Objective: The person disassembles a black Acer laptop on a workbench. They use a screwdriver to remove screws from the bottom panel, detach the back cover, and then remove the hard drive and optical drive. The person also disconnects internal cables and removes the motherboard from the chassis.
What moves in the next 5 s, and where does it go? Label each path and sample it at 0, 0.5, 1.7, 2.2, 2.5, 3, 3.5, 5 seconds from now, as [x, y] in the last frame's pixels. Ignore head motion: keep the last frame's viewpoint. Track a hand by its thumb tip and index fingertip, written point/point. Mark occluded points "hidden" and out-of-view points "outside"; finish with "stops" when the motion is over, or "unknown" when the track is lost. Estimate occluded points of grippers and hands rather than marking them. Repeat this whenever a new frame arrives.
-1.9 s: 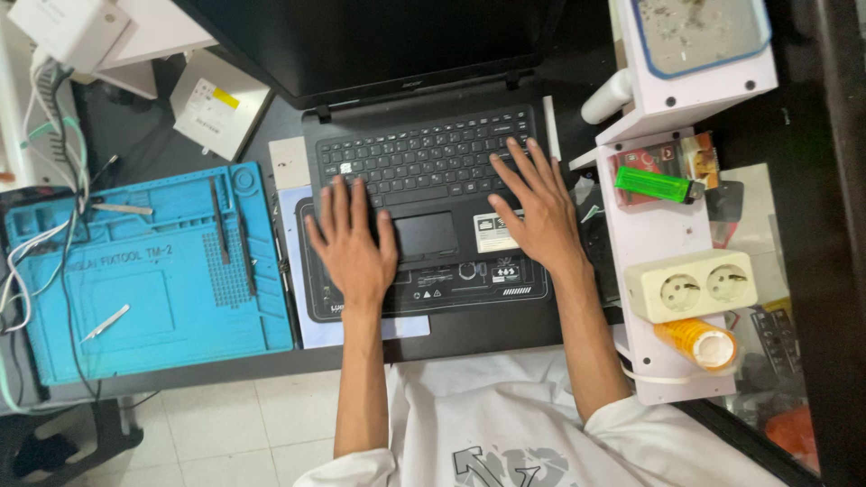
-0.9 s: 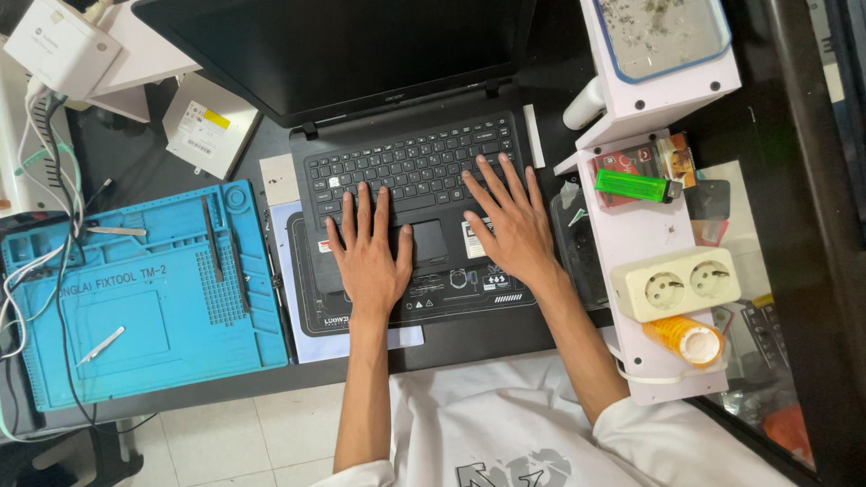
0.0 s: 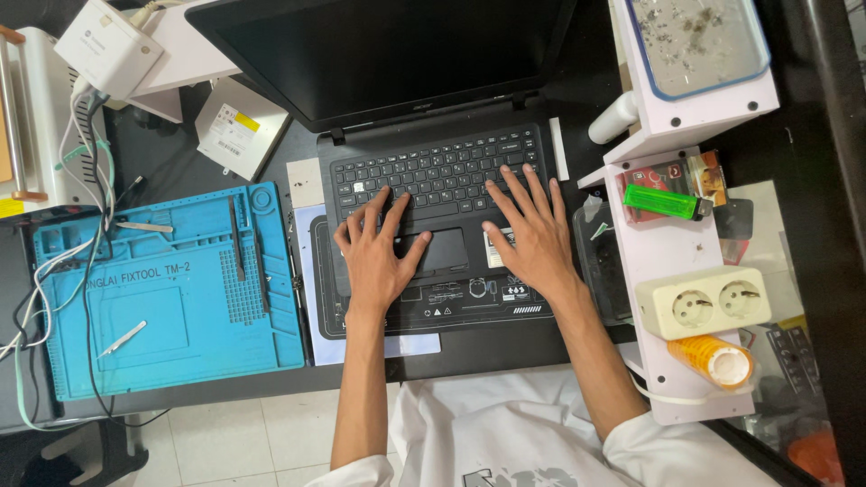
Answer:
black tweezers: [260, 271] [260, 271] [260, 271] [260, 271] [254, 257] [255, 256] [271, 252] [277, 252]
left hand: [429, 238]/[404, 198] [407, 211]/[385, 176] [360, 246]/[326, 240] [302, 262]/[270, 251] [269, 269]/[253, 263] [284, 263]/[282, 261] [289, 251]/[286, 257] [301, 249]/[285, 250]
right hand: [487, 227]/[490, 184] [442, 236]/[456, 168] [401, 297]/[397, 258] [418, 291]/[415, 279] [420, 291]/[414, 278] [421, 292]/[410, 271] [428, 289]/[422, 277] [420, 293]/[419, 280]

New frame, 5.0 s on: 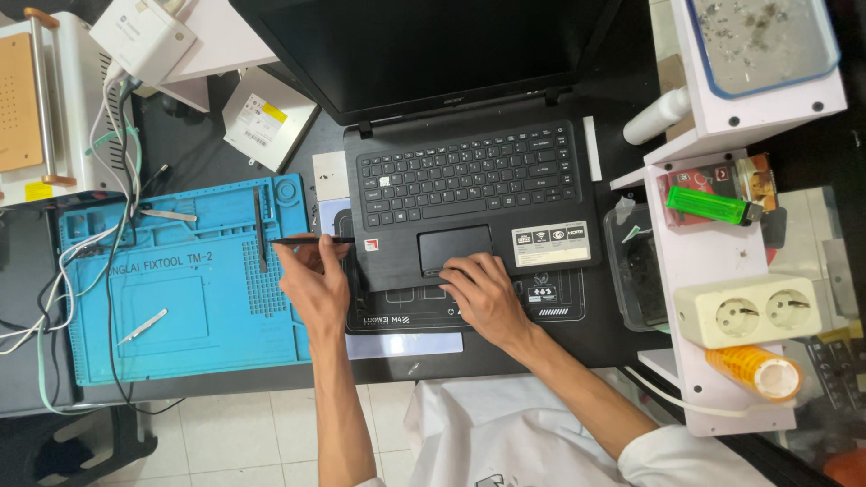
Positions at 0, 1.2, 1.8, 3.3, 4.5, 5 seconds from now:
black tweezers: [311, 241] [309, 272] [311, 279] [322, 293] [364, 319] [389, 318]
left hand: [327, 240]/[310, 240] [321, 269]/[314, 267] [322, 273]/[319, 274] [325, 281]/[345, 286] [363, 312]/[379, 304] [392, 308]/[410, 301]

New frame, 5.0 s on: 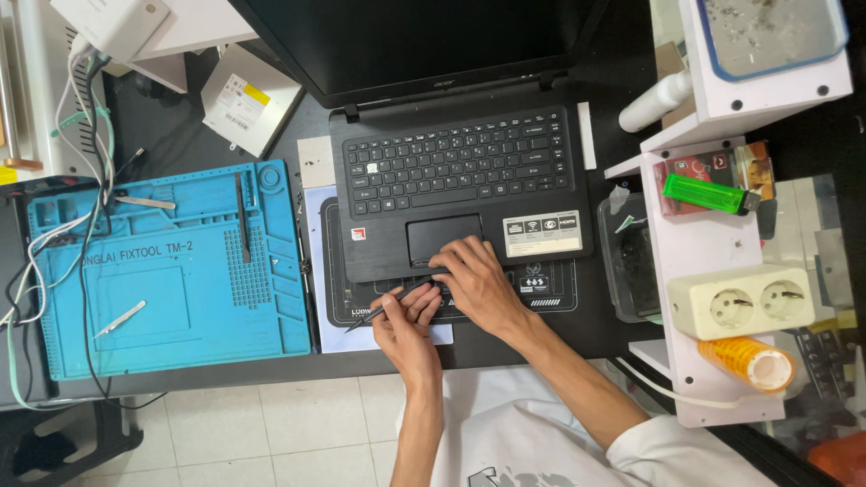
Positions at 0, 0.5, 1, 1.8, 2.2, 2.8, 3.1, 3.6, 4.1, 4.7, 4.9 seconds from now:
black tweezers: [383, 310] [393, 320] [361, 348] [386, 340] [389, 335] [403, 329] [401, 324] [405, 324] [409, 323] [394, 318] [394, 315]
left hand: [385, 299]/[402, 292] [405, 301]/[422, 287] [364, 315]/[381, 291] [392, 310]/[407, 286] [400, 304]/[416, 282] [419, 295]/[425, 285] [419, 293]/[427, 286] [422, 294]/[430, 288] [425, 294]/[432, 287] [417, 286]/[424, 286] [416, 285]/[423, 286]
right hand: [440, 276]/[436, 265] [458, 279]/[444, 265] [462, 280]/[444, 264] [456, 279]/[443, 266] [457, 277]/[444, 264] [472, 290]/[443, 267] [469, 289]/[442, 264] [470, 279]/[446, 267] stops

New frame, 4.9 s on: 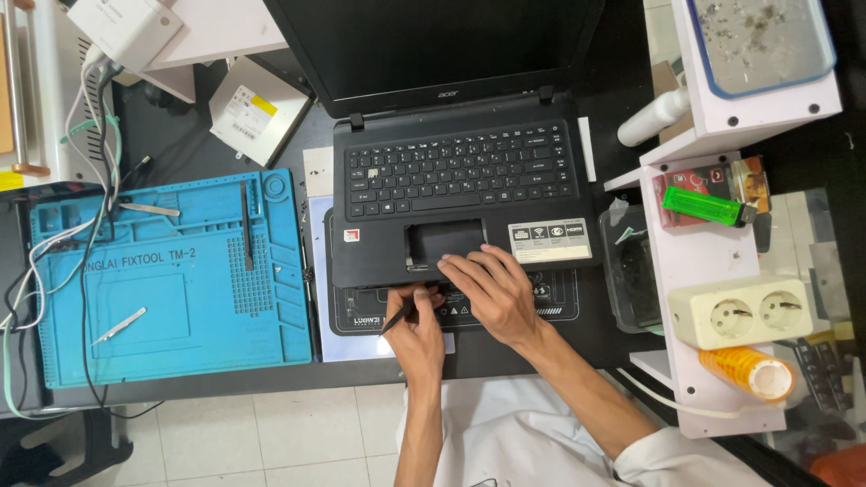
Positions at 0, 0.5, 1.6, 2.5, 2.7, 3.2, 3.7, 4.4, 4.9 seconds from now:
black Acer laptop: [455, 146] [457, 147] [457, 146] [457, 147] [457, 147] [458, 145] [462, 150] [473, 188] [468, 195]
black tweezers: [398, 317] [371, 319] [371, 316] [363, 317] [333, 331] hidden hidden [303, 290] [303, 290]
left hand: [420, 287]/[427, 288] [394, 289]/[401, 291] [393, 290]/[398, 284] [387, 291]/[397, 291] [326, 315]/[351, 314] [287, 237]/[248, 231] outside [443, 280]/[434, 261] [460, 298]/[443, 271]
right hand: [472, 277]/[446, 260] [470, 276]/[447, 262] [462, 277]/[467, 255] [467, 281]/[467, 258] [468, 280]/[468, 257] [463, 283]/[463, 260] [467, 286]/[464, 264] [604, 262]/[615, 229] [585, 256]/[600, 225]

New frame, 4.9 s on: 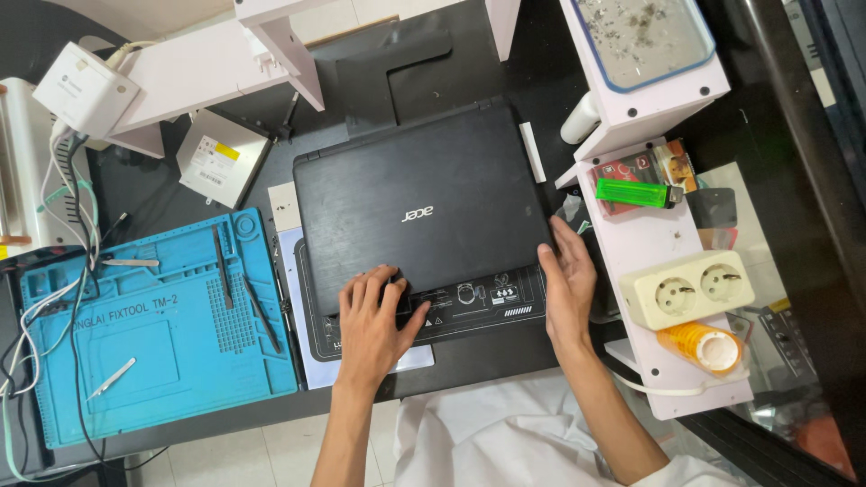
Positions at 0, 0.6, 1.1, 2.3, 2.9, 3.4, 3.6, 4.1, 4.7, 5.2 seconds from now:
black Acer laptop: [422, 206] [419, 208] [402, 198] [317, 200] [402, 199] [409, 208] [412, 202] [412, 199] [407, 220] [412, 239]
left hand: [425, 305]/[404, 281] [481, 258]/[498, 212] [483, 244]/[496, 200] [175, 321]/[183, 293] [225, 329]/[268, 288] [245, 324]/[272, 296] [248, 328]/[275, 300] [250, 330]/[282, 301] [257, 325]/[277, 296] [278, 330]/[296, 309]
right hand: [541, 249]/[553, 218] [543, 261]/[561, 225] [555, 264]/[555, 229] [460, 223]/[456, 211] [534, 221]/[536, 194] [561, 221]/[528, 209] [563, 218]/[529, 206] [562, 214]/[527, 193] [561, 209]/[526, 198] [546, 209]/[506, 209]

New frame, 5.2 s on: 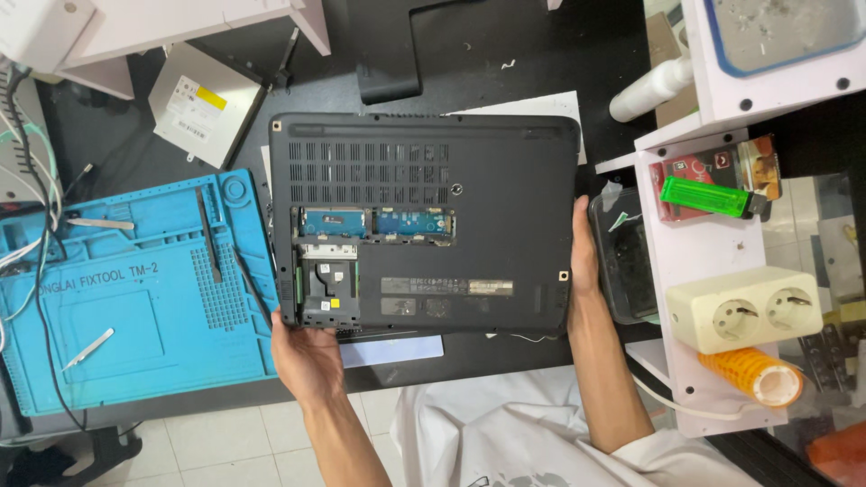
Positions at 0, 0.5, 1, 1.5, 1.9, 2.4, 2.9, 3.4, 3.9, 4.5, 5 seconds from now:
black Acer laptop: [426, 223] [421, 226] [432, 226] [436, 226] [437, 227] [440, 225] [442, 226] [443, 237] [455, 233] [448, 241] [433, 236]
left hand: [274, 315]/[294, 293] [290, 308]/[300, 294] [293, 306]/[294, 296] [290, 311]/[286, 299] [293, 312]/[289, 303] [286, 319]/[284, 303] [287, 320]/[287, 303] [291, 338]/[279, 318] [298, 334]/[283, 313] [305, 318]/[292, 302] [317, 303]/[299, 296]
right hand: [584, 200]/[534, 195] [583, 207]/[542, 207] [603, 219]/[552, 207] [609, 219]/[554, 204] [606, 216]/[555, 198] [617, 219]/[564, 194] [623, 224]/[570, 195] [627, 224]/[581, 204] [633, 225]/[586, 199] [626, 242]/[579, 218] [603, 232]/[557, 218]

